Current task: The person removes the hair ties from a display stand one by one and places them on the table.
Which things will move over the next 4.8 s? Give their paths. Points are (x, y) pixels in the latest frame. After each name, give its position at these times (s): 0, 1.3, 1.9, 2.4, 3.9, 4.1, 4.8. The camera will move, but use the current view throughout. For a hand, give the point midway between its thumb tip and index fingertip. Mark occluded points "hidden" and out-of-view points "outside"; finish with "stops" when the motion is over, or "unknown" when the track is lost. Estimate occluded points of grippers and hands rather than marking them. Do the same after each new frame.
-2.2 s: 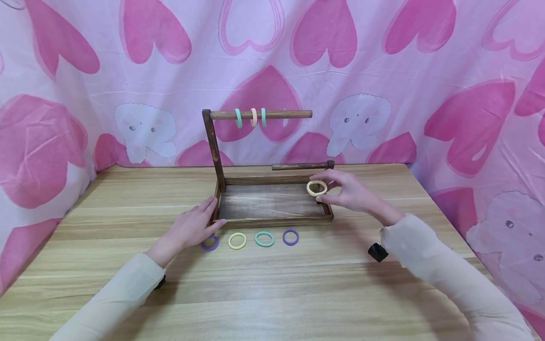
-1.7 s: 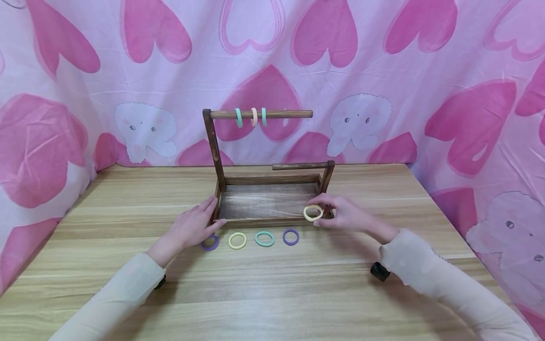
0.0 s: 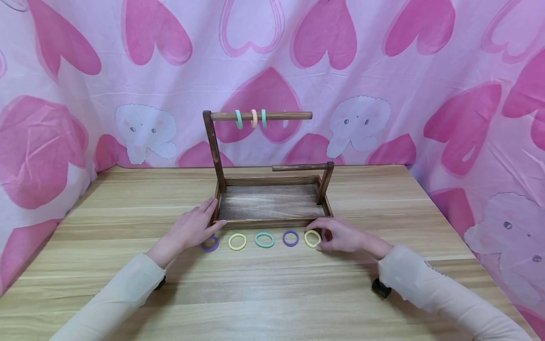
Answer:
right hand: (312, 241) (312, 188) (305, 160) (298, 139) (270, 106) (269, 106) (265, 114)

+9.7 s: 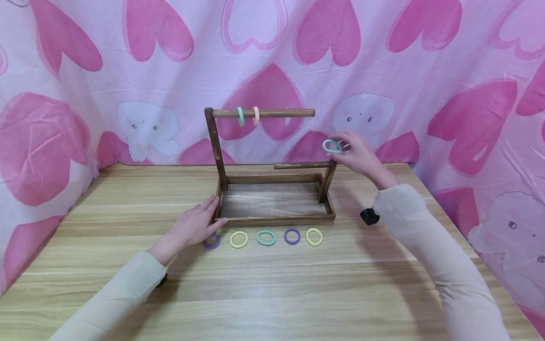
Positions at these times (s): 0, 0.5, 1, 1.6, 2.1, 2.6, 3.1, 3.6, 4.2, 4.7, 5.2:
mint green hair tie: (332, 146) (342, 149) (351, 157) (350, 175) (349, 192) (346, 207) (345, 222) (344, 231) (341, 234) stops
right hand: (331, 147) (339, 149) (350, 157) (349, 176) (348, 193) (345, 209) (345, 223) (344, 231) (342, 234) (345, 215) (346, 192)

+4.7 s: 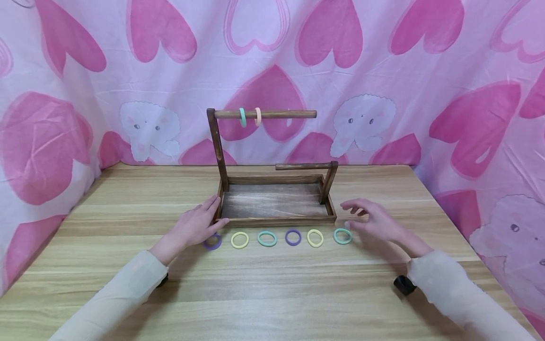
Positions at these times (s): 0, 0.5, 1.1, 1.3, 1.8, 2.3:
right hand: (347, 216) (348, 193) (348, 165) (346, 157) (340, 137) (334, 113)

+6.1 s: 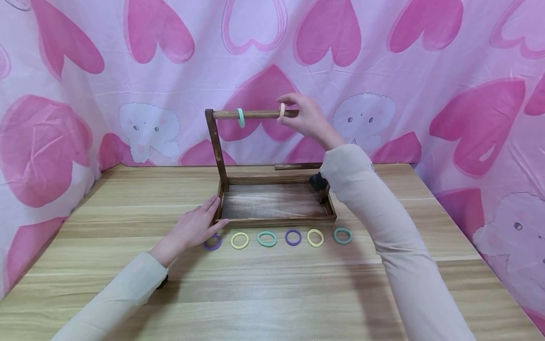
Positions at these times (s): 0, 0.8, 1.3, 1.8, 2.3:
peach hair tie: (282, 111) (302, 113) (313, 114) (319, 115) (324, 121)
right hand: (278, 109) (299, 111) (307, 112) (315, 112) (322, 119)

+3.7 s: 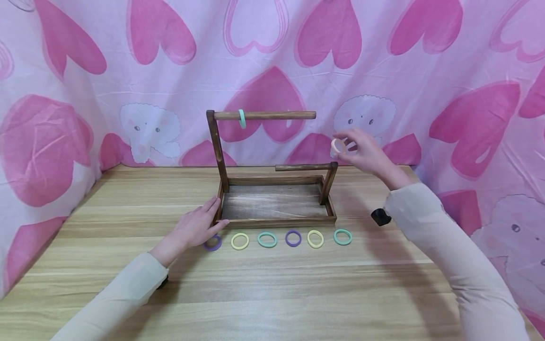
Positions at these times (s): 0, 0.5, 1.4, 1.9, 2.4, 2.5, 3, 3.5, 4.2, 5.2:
peach hair tie: (336, 146) (344, 154) (353, 179) (354, 195) (357, 208) (358, 211) (360, 224) (363, 231) stops
right hand: (337, 146) (342, 154) (352, 179) (354, 196) (358, 209) (359, 212) (360, 225) (362, 232) (360, 224) (357, 179)

